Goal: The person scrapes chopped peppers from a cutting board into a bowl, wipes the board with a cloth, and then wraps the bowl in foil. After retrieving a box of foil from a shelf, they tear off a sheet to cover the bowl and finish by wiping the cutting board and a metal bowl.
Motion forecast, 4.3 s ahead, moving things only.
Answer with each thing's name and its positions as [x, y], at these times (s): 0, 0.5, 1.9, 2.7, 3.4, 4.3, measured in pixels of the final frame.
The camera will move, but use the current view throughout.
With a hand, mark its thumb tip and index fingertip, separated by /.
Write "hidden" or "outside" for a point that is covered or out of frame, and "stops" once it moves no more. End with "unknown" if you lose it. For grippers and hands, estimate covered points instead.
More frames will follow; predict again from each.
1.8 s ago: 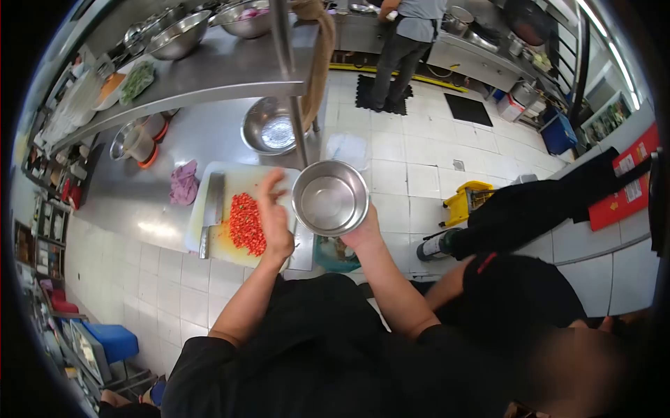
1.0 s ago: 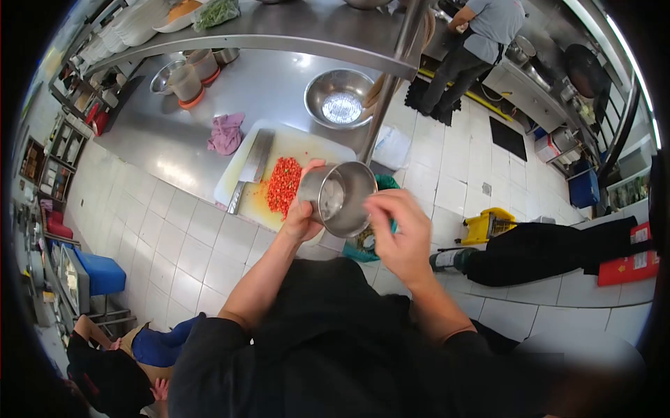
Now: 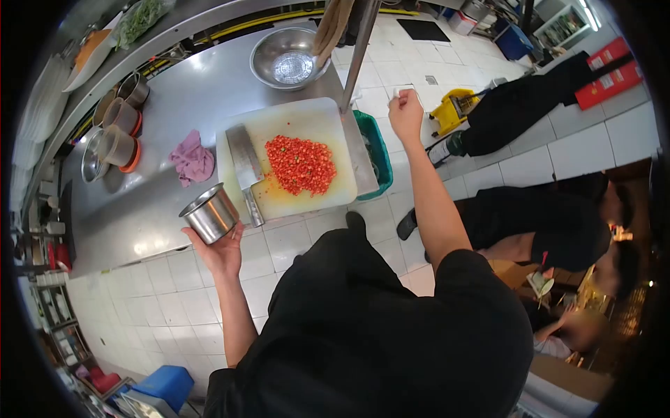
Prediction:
small steel cylindrical bowl: [210, 214] [190, 190] [230, 119] [230, 119] [251, 127] [234, 130]
steel cleaver: [245, 165] [244, 164] [354, 194] [335, 205] [284, 166] [361, 167]
chopped red peppers: [300, 165] [300, 165] [300, 165] [300, 165] [268, 143] [293, 160]
left hand: [184, 229]/[207, 205] [190, 195]/[190, 188] [201, 166]/[191, 162] [224, 148]/[224, 152] [232, 132]/[229, 131] [216, 147]/[214, 153]
right hand: [393, 102]/[396, 96] [247, 200]/[260, 189] [361, 222]/[360, 233] [346, 215]/[347, 226] [295, 167]/[296, 181] [369, 190]/[369, 203]

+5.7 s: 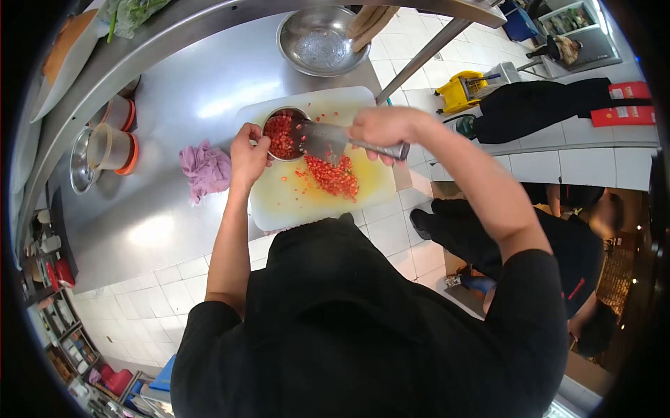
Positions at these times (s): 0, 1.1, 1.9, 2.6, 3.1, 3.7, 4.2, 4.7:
small steel cylindrical bowl: [286, 134] [263, 129] stops
steel cleaver: [333, 139] [368, 206] [341, 187] [382, 163] [365, 164] [364, 154] [373, 155] [364, 151]
chopped red peppers: [285, 136] [324, 146] [309, 137] [323, 153] [328, 142] [265, 132] stops
left hand: [266, 138]/[262, 136] [378, 188]/[361, 157] [322, 129]/[318, 123] [287, 119]/[285, 114] [346, 151]/[327, 130] [341, 151]/[342, 144] [349, 149]/[351, 145] [345, 148]/[348, 145]
right hand: [349, 135]/[364, 150] [379, 234]/[381, 238] [353, 200]/[357, 207] [395, 197]/[401, 202] [378, 197]/[382, 202] [377, 199]/[382, 190] [383, 199]/[389, 193] [377, 195]/[381, 190]

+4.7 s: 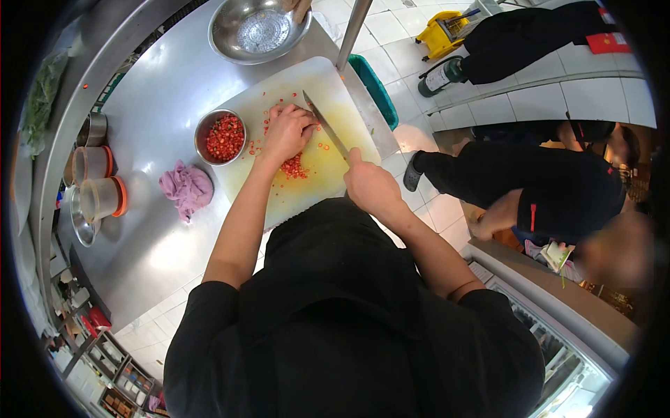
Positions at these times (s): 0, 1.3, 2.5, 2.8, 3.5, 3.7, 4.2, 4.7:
steel cleaver: [328, 129] [325, 135] [339, 129] [334, 145] [321, 164] [320, 160] [288, 138] [346, 153]
left hand: [311, 129]/[314, 125] [305, 128]/[305, 125] [305, 122]/[304, 112] [292, 137]/[279, 117] [304, 114]/[292, 107] [292, 112]/[287, 106] [225, 119]/[222, 118] [290, 139]/[280, 127]
right hand: [353, 174]/[358, 167] [349, 178]/[353, 171] [363, 170]/[368, 163] [356, 178]/[361, 176] [330, 176]/[336, 184] [329, 178]/[335, 183] [315, 168]/[325, 168] [366, 178]/[371, 189]

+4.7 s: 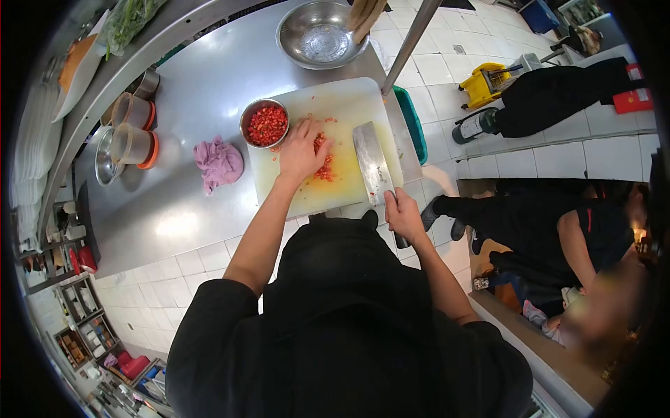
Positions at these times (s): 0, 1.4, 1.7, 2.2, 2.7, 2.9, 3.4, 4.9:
small steel cylindrical bowl: [265, 123] [265, 123] [265, 123] [265, 123] [240, 121] [217, 119] [262, 101] [276, 107]
steel cleaver: [374, 167] [340, 138] [353, 136] [353, 123] [310, 124] [296, 152] [304, 161] [355, 145]
chopped red peppers: [267, 124] hidden hidden hidden [243, 122] [221, 120] [267, 102] [277, 107]
left hand: [327, 141]/[321, 129] [272, 105]/[270, 104] [286, 99]/[272, 82] [283, 99]/[268, 82] [222, 128]/[220, 133] [194, 128]/[195, 136] [239, 107]/[240, 112] [335, 184]/[324, 160]
right hand: [386, 193]/[389, 205] [355, 170]/[364, 175] [371, 175]/[379, 179] [377, 161]/[380, 157] [352, 142]/[344, 129] [343, 158]/[330, 148] [350, 158]/[333, 150] [380, 183]/[382, 179]

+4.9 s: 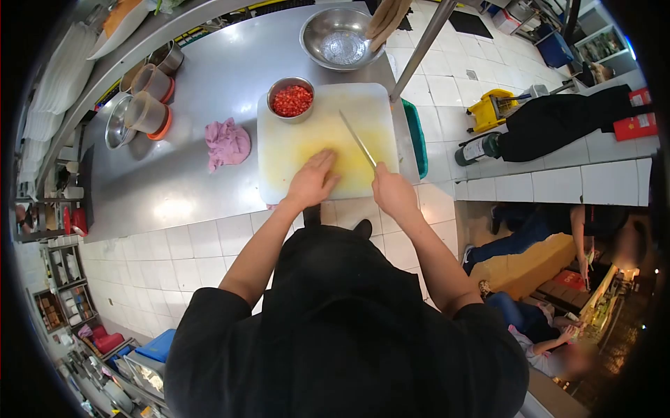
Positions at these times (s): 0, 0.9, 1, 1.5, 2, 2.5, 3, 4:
small steel cylindrical bowl: [290, 100] [290, 100] [290, 100] [290, 100] [290, 100] [296, 100] [290, 99] [267, 96]
steel cleaver: [359, 141] [366, 192] [357, 189] [334, 168] [326, 122] [349, 118] [350, 125] [350, 125]
purple cloth: [226, 143] [226, 143] [226, 143] [226, 143] [226, 143] [226, 143] [229, 160] [234, 155]
chopped red peppers: [291, 101] [291, 101] [291, 101] [291, 101] [291, 101] [298, 103] [290, 101] [266, 94]
left hand: [335, 176]/[327, 153] [324, 183]/[318, 163] [324, 181]/[317, 163] [314, 153]/[310, 139] [309, 115]/[305, 91] [275, 92]/[279, 77] [242, 151]/[230, 149] [188, 254]/[189, 252]
right hand: [378, 180]/[380, 176] [378, 213]/[374, 219] [370, 212]/[367, 218] [348, 192]/[346, 197] [331, 127]/[329, 136] [357, 144]/[365, 135] [319, 184]/[315, 180] [271, 89]/[279, 92]

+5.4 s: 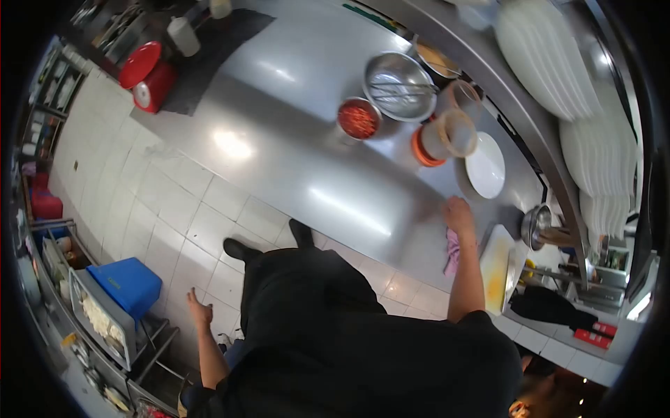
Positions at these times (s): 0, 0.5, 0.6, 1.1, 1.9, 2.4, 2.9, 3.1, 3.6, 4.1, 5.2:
small steel cylindrical bowl: [358, 120] [328, 108] [306, 105] [172, 99] hidden hidden hidden hidden hidden hidden hidden
chopped red peppers: [358, 121] [333, 104] [314, 97] [173, 97] hidden hidden hidden hidden hidden hidden hidden
left hand: [205, 302]/[191, 290] [179, 297]/[172, 294] [165, 293]/[155, 290] [84, 233]/[90, 234] [82, 203]/[82, 210] [66, 96]/[66, 97] unknown
right hand: [443, 209]/[450, 205] [339, 113]/[339, 110] [321, 110]/[322, 107] [162, 74]/[169, 76] [86, 106]/[88, 106] [106, 115]/[110, 117] [119, 96]/[121, 100] [104, 108]/[107, 113] unknown

